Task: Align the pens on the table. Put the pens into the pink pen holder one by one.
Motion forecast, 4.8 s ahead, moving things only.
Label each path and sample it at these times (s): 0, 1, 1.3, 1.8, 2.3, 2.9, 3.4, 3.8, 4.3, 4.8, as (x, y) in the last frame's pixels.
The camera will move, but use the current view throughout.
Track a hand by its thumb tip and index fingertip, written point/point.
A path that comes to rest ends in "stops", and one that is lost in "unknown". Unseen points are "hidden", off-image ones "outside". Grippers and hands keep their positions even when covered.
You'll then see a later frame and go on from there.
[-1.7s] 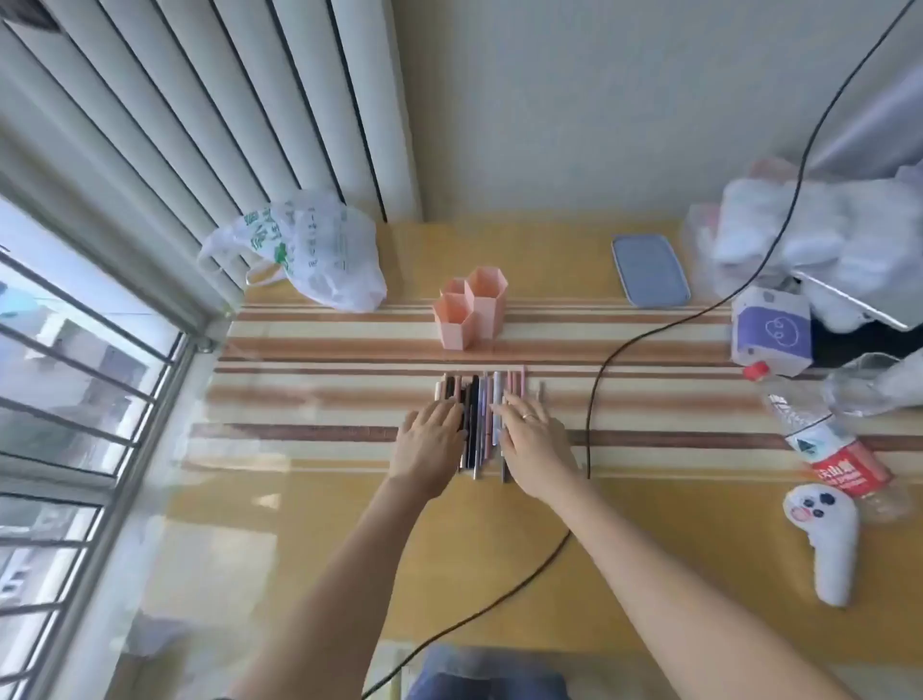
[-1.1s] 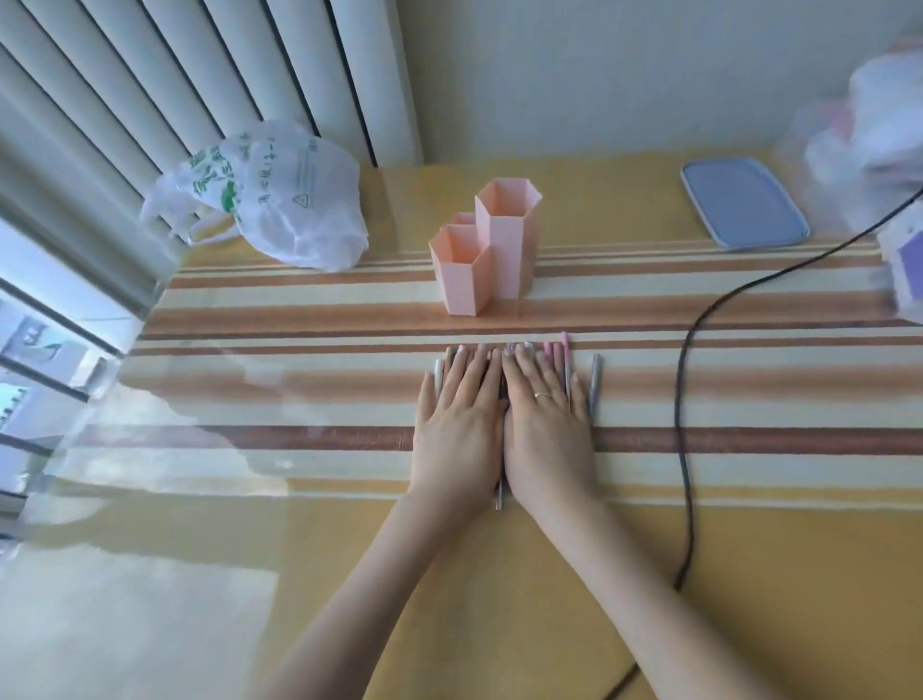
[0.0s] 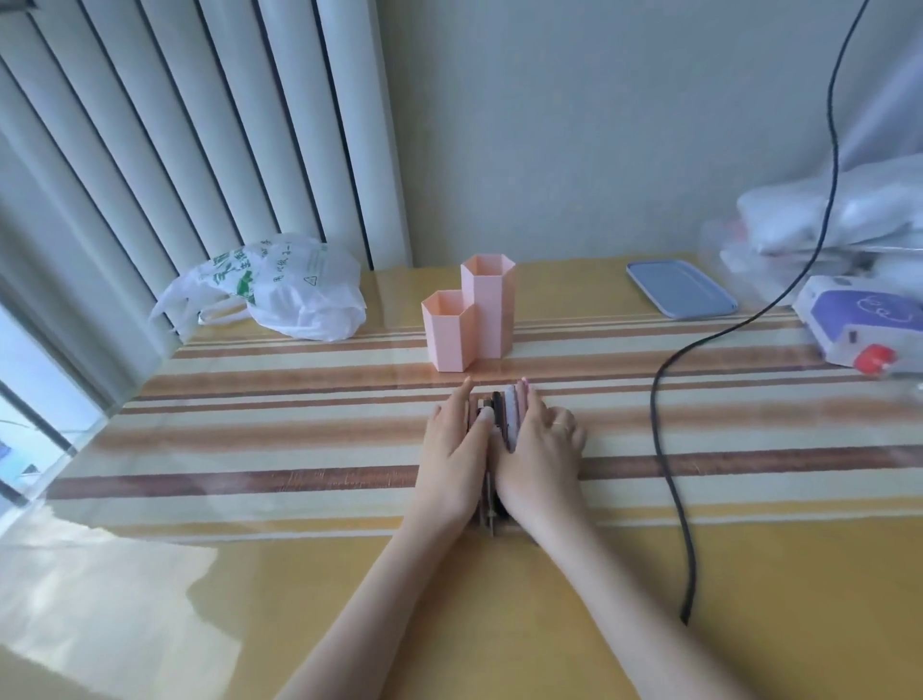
pink hexagonal pen holder: (470, 315) (470, 315) (470, 315) (470, 315) (470, 315) (456, 319) (382, 383) (394, 401) (401, 394) (429, 394)
bunch of assorted pens: (493, 440) (496, 443) (577, 490) (592, 545) (554, 548) (517, 526) (484, 563) (483, 580) stops
rose-brown pen: hidden hidden hidden hidden (498, 513) (498, 513) (466, 522) (440, 529) (408, 538) (475, 422)
left hand: (484, 406)/(475, 371) (486, 408)/(517, 406) (561, 447)/(589, 439) (572, 453)/(564, 424) (463, 366)/(401, 322) (465, 343)/(428, 323) (404, 426)/(350, 428) (423, 445)/(360, 443) (419, 452)/(336, 372) (441, 454)/(401, 391)
right hand: (493, 413)/(539, 373) (478, 432)/(524, 371) (548, 465)/(600, 399) (577, 468)/(601, 424) (565, 464)/(575, 426) (544, 473)/(565, 416) (494, 479)/(514, 422) (423, 502)/(405, 497) (413, 521)/(399, 515) (485, 421)/(501, 364)

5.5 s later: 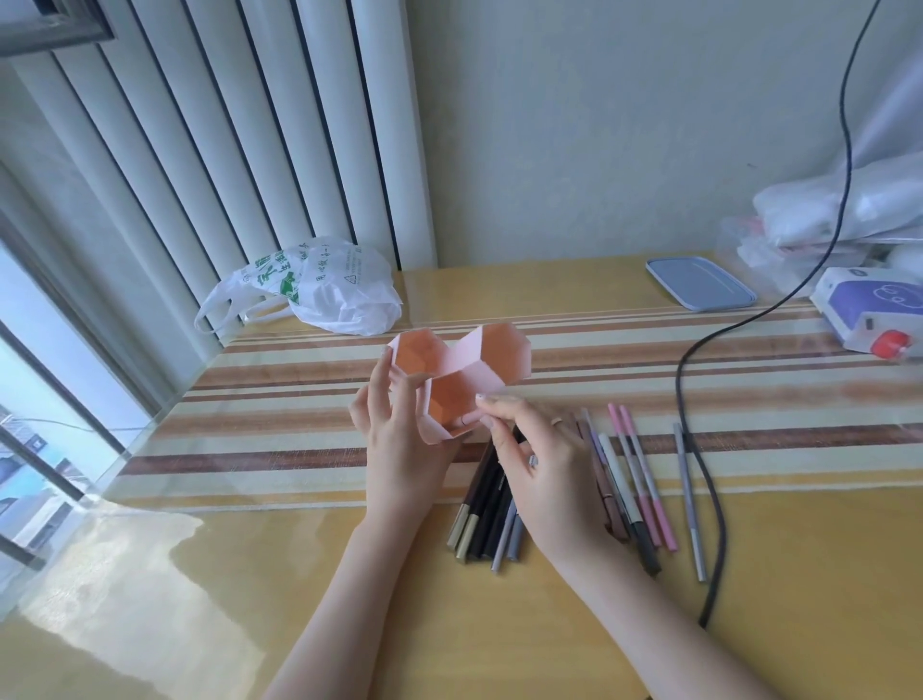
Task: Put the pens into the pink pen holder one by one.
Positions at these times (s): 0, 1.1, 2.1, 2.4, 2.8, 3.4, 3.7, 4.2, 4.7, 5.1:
pink hexagonal pen holder: (460, 375) (416, 361) (462, 374) (452, 372) (424, 362) (425, 366) (428, 365) (456, 373) (470, 378) (458, 371)
rose-brown pen: (473, 416) (448, 383) hidden hidden (468, 383) (470, 384) (471, 387) hidden hidden hidden
dark pen with pale gold cap: (469, 499) (459, 502) (480, 419) (473, 414) (447, 391) (450, 391) (452, 391) (473, 404) (496, 418) hidden
black pen with gold cap: (479, 505) (479, 505) (479, 505) (479, 505) (479, 505) (466, 521) (453, 477) (516, 395) (502, 402) (470, 409)
left hand: (476, 419)/(436, 376) (445, 407)/(389, 371) (473, 429)/(438, 376) (473, 423)/(429, 373) (447, 412)/(401, 372) (453, 414)/(406, 372) (453, 413)/(406, 374) (469, 429)/(433, 377) (478, 434)/(445, 378) (492, 425)/(437, 376)
right hand: (494, 415)/(484, 397) (456, 496)/(460, 489) (502, 406)/(505, 406) (516, 401)/(505, 376) (470, 496)/(449, 479) (465, 504)/(469, 496) (464, 467)/(442, 454) (542, 394)/(585, 351) (520, 401)/(548, 377) (532, 414)/(495, 386)

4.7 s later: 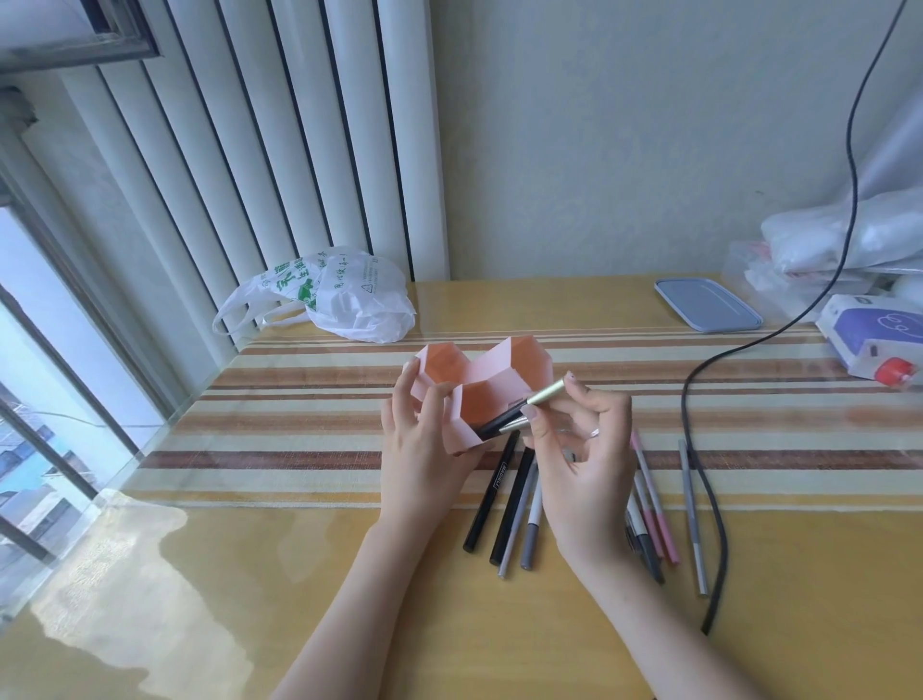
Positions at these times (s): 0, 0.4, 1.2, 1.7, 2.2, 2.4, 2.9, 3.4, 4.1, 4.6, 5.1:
pink hexagonal pen holder: (482, 387) (471, 379) (451, 373) (454, 373) (484, 386) (485, 386) (486, 387) (455, 375) (447, 376) (477, 382) (482, 388)
black pen with gold cap: (519, 408) (485, 415) (476, 394) (473, 398) (482, 430) (484, 433) (485, 435) (458, 406) (447, 392) (486, 424) hidden
black pen with white lettering: (492, 491) (492, 491) (481, 506) (531, 414) (619, 377) (589, 382) (540, 399) (509, 356) (493, 340) (542, 378) hidden
plain black pen: (512, 505) (512, 505) (512, 505) (512, 505) (512, 505) (512, 505) (512, 505) (512, 505) (466, 501) (540, 406) (512, 412)
left hand: (487, 442)/(458, 386) (502, 433)/(451, 384) (477, 424)/(430, 383) (468, 427)/(426, 376) (467, 446)/(455, 385) (470, 447)/(455, 386) (467, 448)/(454, 385) (477, 423)/(435, 387) (467, 428)/(425, 391) (470, 444)/(451, 385) (474, 451)/(458, 389)
right hand: (531, 410)/(560, 388) (542, 423)/(507, 396) (491, 477)/(492, 477) (531, 406)/(554, 334) (618, 381)/(703, 353) (589, 391)/(638, 352) (576, 406)/(558, 392) (485, 472)/(455, 473) (452, 504)/(437, 484) (567, 390)/(612, 361) (529, 405)/(544, 394)

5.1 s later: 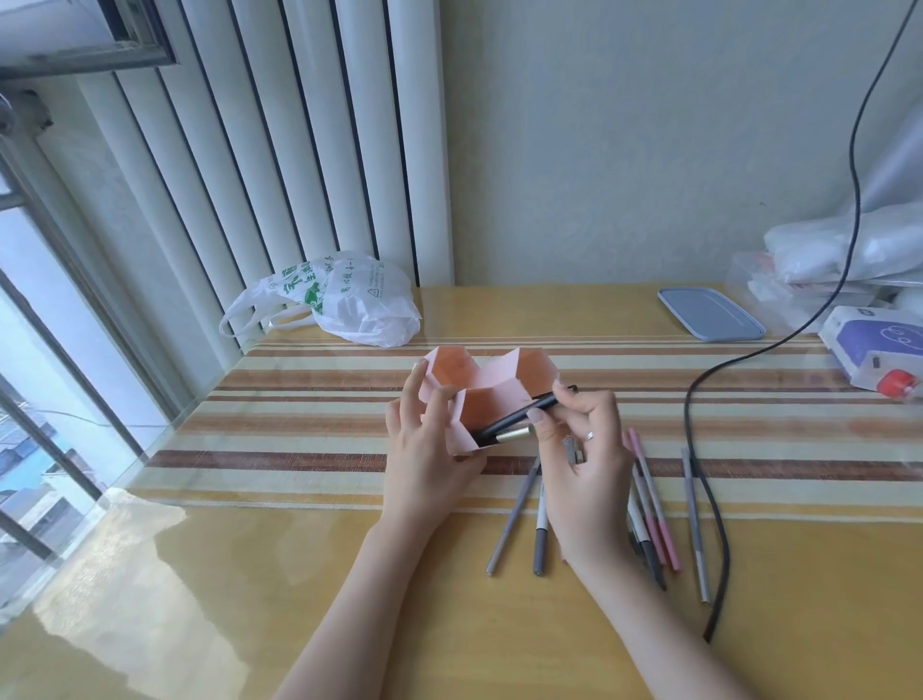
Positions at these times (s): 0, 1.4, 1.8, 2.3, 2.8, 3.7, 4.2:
pink hexagonal pen holder: (486, 393) (448, 375) (452, 376) (473, 389) (480, 391) (450, 374) (452, 376)
black pen with gold cap: hidden (475, 392) (479, 394) (498, 428) (498, 432) (467, 400) (470, 401)
black pen with white lettering: hidden (507, 346) (511, 349) (540, 388) (550, 388) (508, 347) (511, 350)
plain black pen: (519, 416) (461, 390) (466, 392) (495, 421) (500, 422) (464, 393) (468, 395)
thin lavender pen: (515, 515) (495, 531) (546, 417) (644, 378) (548, 395) (505, 354) (509, 356)
white pen with grey cap: (542, 522) (542, 522) (542, 522) (542, 522) (542, 522) (540, 518) (498, 448)
left hand: (478, 455)/(462, 393) (467, 422)/(424, 380) (469, 425)/(430, 383) (475, 441)/(452, 389) (480, 444)/(457, 391) (464, 424)/(422, 383) (469, 427)/(426, 384)
right hand: (534, 410)/(549, 400) (492, 508)/(479, 507) (550, 407)/(559, 405) (672, 375)/(733, 370) (569, 407)/(557, 394) (537, 493)/(519, 491) (499, 454)/(501, 451)

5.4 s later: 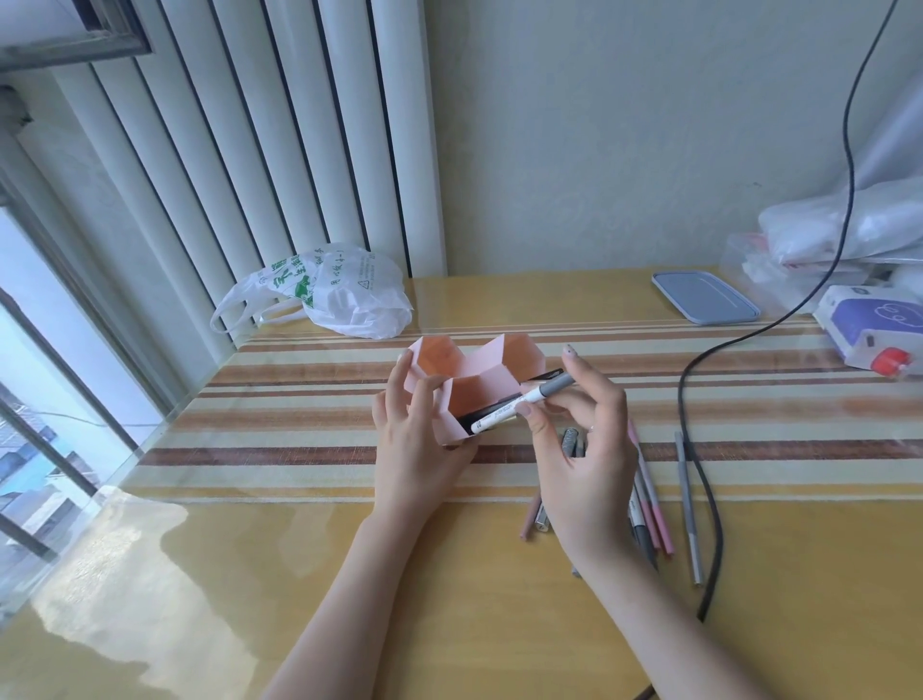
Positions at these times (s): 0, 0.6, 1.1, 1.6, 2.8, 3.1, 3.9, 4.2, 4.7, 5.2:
pink hexagonal pen holder: (473, 380) (465, 375) (446, 366) (449, 369) (466, 374) (467, 376) (472, 378) (472, 379) (460, 375) (451, 371)
black pen with white lettering: hidden (536, 363) (506, 337) (511, 340) (538, 362) (541, 364) (545, 371) (546, 375) (531, 359) (520, 347)
plain black pen: (487, 410) (474, 408) hidden hidden (490, 399) (506, 395) (506, 395) (507, 394) (507, 392) (496, 383)
thin lavender pen: hidden (536, 370) hidden hidden (537, 369) (539, 371) (543, 379) (545, 382) (533, 363) (520, 353)
white pen with grey cap: (522, 403) (483, 413) (455, 392) (458, 395) (482, 413) (476, 411) (483, 422) (486, 423) (475, 412) (464, 401)
pale pink pen with silver tip: (532, 517) (532, 517) (532, 517) (526, 488) (565, 391) (552, 394) (511, 406) (491, 412) hidden hidden
left hand: (472, 436)/(451, 381) (475, 429)/(442, 374) (464, 417)/(420, 372) (469, 420)/(425, 375) (471, 429)/(443, 377) (472, 430)/(445, 379) (477, 430)/(449, 378) (473, 433)/(449, 379) (466, 426)/(437, 375) (467, 420)/(430, 373)
right hand: (528, 399)/(566, 352) (512, 410)/(493, 377) (545, 474)/(520, 479) (540, 470)/(529, 476) (599, 375)/(650, 361) (587, 383)/(633, 377) (541, 396)/(560, 408) (515, 410)/(518, 412) (551, 410)/(542, 410) (542, 482)/(521, 481)

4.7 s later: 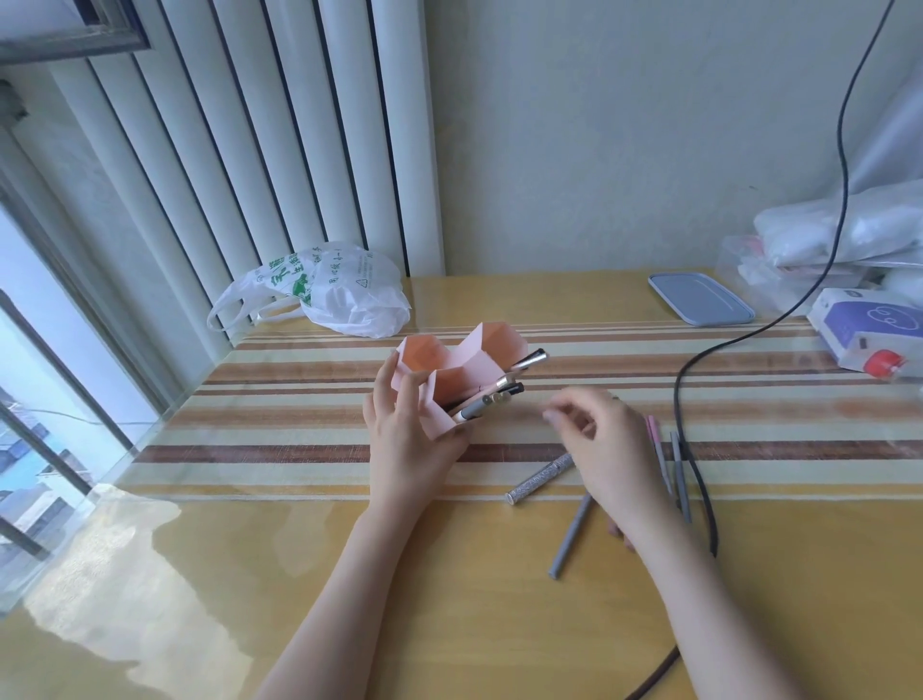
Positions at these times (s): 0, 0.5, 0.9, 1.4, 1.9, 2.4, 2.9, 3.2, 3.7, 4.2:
pink hexagonal pen holder: (459, 374) (449, 369) (452, 370) (452, 371) (452, 370) (452, 371) (471, 386) stops
black pen with white lettering: (529, 358) (518, 346) (520, 347) (519, 349) (520, 348) (521, 346) (515, 327) stops
plain black pen: (505, 391) (494, 382) (497, 383) (497, 384) (497, 385) (497, 383) (485, 370) stops
thin lavender pen: (531, 362) (518, 352) (521, 353) (520, 353) (522, 353) (521, 352) (521, 334) stops
white pen with grey cap: (473, 410) (462, 400) (465, 401) (465, 401) (466, 401) (464, 400) (452, 377) (434, 371) stops
silver patterned pen: (542, 478) (541, 498) (534, 467) (537, 469) (513, 459) (517, 422) (526, 415) (526, 414) (524, 402) (533, 403)
left hand: (464, 425)/(435, 373) (465, 419)/(429, 371) (468, 419)/(427, 373) (466, 419)/(429, 373) (466, 420)/(428, 375) (471, 419)/(431, 373) (490, 427)/(434, 366) (465, 411)/(426, 362) (527, 429)/(514, 400) (525, 421)/(531, 415)
right hand: (549, 409)/(539, 409) (539, 480)/(518, 480) (558, 425)/(569, 390) (545, 432)/(557, 413) (544, 437)/(553, 426) (550, 401)/(556, 390) (556, 394)/(556, 369) (554, 391)/(556, 369) (525, 406)/(524, 374) (539, 391)/(538, 384)

